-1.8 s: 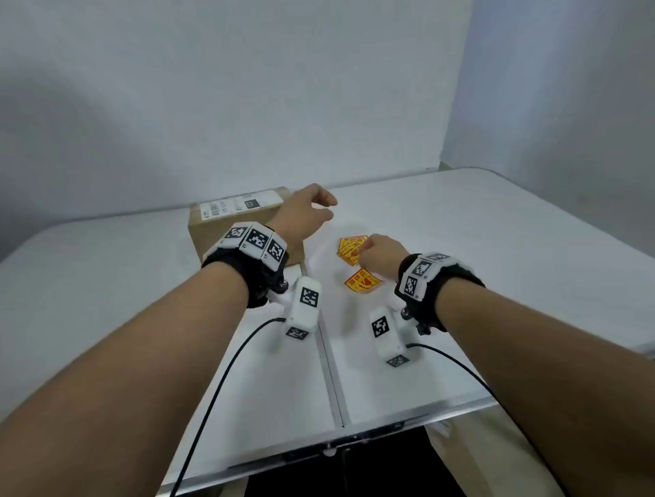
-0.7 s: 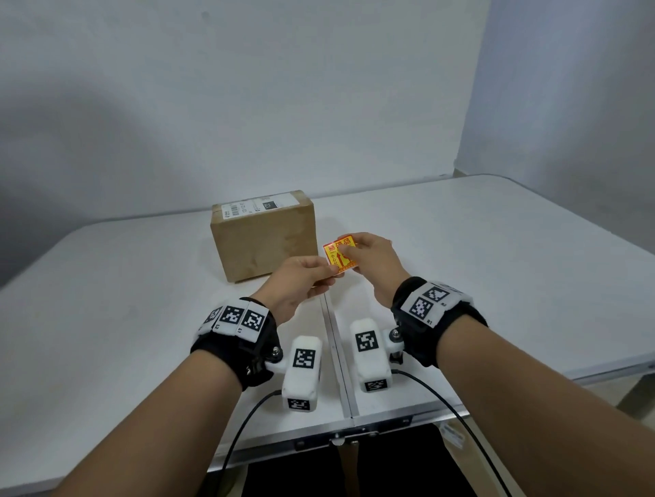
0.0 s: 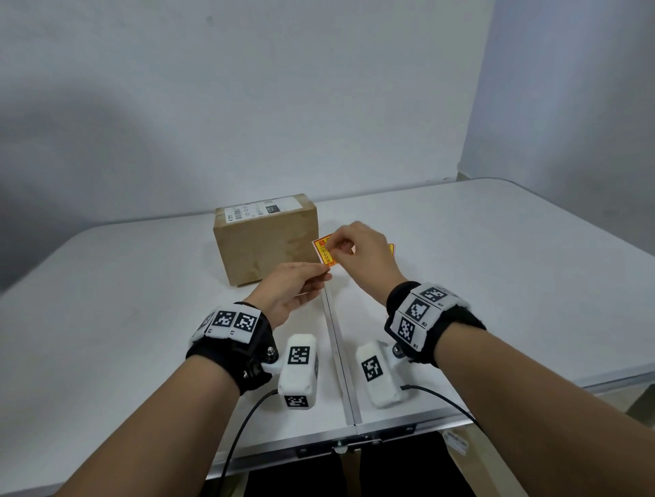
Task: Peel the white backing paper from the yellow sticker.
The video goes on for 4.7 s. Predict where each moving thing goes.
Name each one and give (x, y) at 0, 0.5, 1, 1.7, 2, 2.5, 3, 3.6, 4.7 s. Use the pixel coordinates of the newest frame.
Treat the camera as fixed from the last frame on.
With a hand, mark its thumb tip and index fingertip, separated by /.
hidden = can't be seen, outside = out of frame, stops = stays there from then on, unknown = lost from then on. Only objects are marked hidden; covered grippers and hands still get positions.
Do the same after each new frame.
yellow and red sticker: (325, 250) (319, 259) (324, 260) (330, 264) (333, 268) (333, 258) (335, 254) (336, 248) (345, 266)
white backing paper: hidden hidden hidden hidden hidden (327, 257) (324, 254) (323, 249) (317, 270)
left hand: (328, 265)/(331, 268) (327, 262)/(332, 264) (327, 260)/(331, 262) (326, 252)/(331, 259) (326, 255)/(331, 261) (327, 255)/(330, 261) (321, 255)/(316, 258) (336, 261)/(324, 246) (305, 275)/(297, 255)
right hand: (338, 250)/(327, 246) (333, 257)/(322, 259) (333, 256)/(323, 259) (327, 253)/(325, 255) (332, 253)/(328, 259) (342, 254)/(336, 260) (347, 250)/(339, 254) (338, 253)/(343, 255) (356, 263)/(359, 262)

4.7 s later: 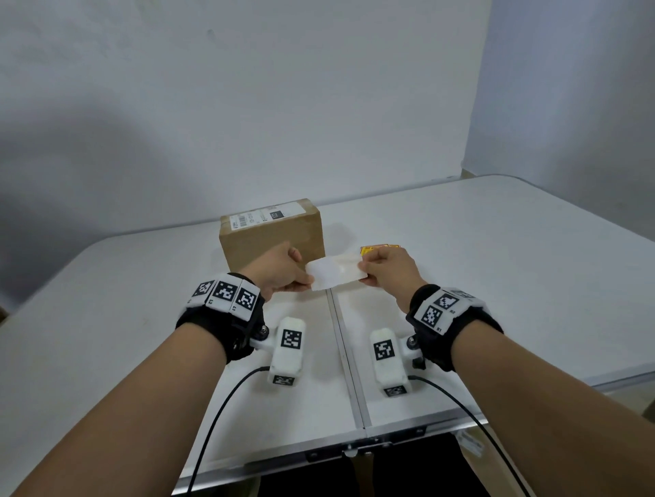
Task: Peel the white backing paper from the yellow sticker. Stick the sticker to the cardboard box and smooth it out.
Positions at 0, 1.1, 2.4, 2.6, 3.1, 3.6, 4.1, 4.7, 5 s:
yellow and red sticker: (350, 268) (406, 217) (298, 231) (290, 234) (270, 242) (275, 246) stops
white backing paper: (322, 274) (383, 280) hidden hidden hidden hidden hidden hidden hidden
left hand: (311, 279)/(302, 260) (370, 239)/(370, 244) (259, 228)/(261, 208) (244, 225)/(257, 208) (249, 232)/(262, 223) (263, 241)/(265, 223) stops
right hand: (361, 265)/(364, 264) (414, 228)/(412, 225) (308, 222)/(306, 223) (299, 223)/(297, 224) (275, 234)/(275, 233) (283, 239)/(282, 237) stops

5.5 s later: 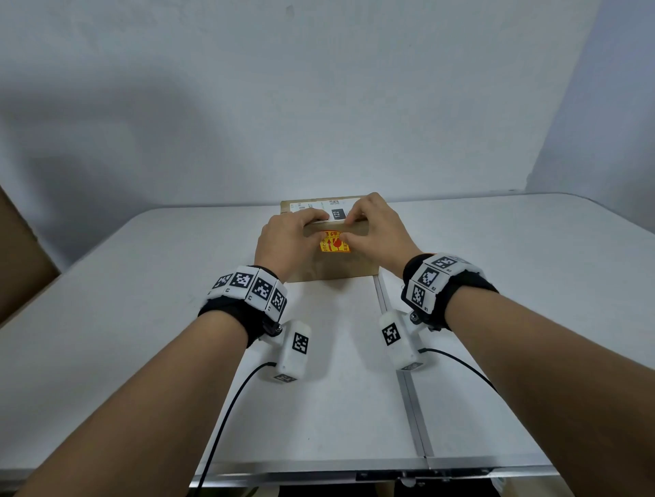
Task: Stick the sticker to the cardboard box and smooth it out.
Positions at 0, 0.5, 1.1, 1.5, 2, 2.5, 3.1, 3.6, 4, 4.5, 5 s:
left hand: (323, 231)/(326, 215) (324, 230)/(326, 216) (323, 229)/(326, 214) (325, 228)/(327, 215) (329, 237)/(326, 218) (345, 244)/(328, 218) (326, 246)/(327, 218) (343, 253)/(327, 219) (332, 252)/(324, 220) (321, 243)/(324, 222) (320, 221)/(326, 215)
right hand: (344, 236)/(348, 224) (333, 229)/(336, 219) (347, 227)/(338, 213) (344, 234)/(339, 218) (345, 242)/(340, 217) (347, 244)/(341, 217) (344, 244)/(342, 217) (345, 245)/(342, 216) (344, 242)/(341, 217) (335, 246)/(339, 214) (348, 219)/(341, 211)

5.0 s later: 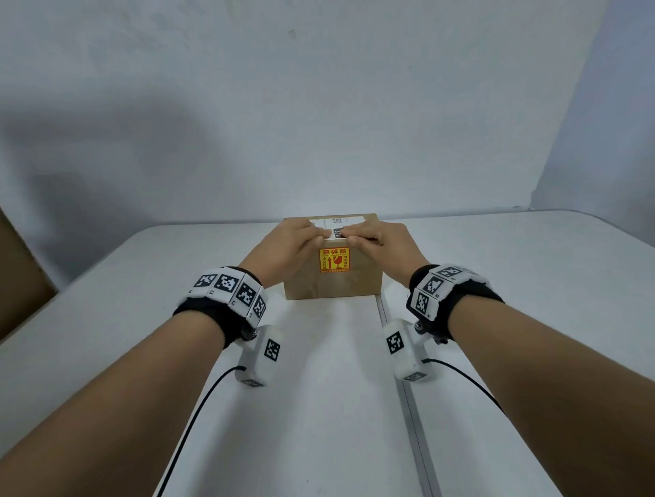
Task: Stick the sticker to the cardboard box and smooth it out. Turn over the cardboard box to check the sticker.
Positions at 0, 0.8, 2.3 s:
yellow and red sticker: (335, 259) (335, 259) (342, 219)
small brown cardboard box: (333, 259) (333, 259) (348, 246)
left hand: (321, 242)/(327, 236) (331, 240)/(327, 235) (351, 245)/(331, 217)
right hand: (350, 240)/(342, 231) (349, 248)/(342, 235) (380, 197)/(375, 202)

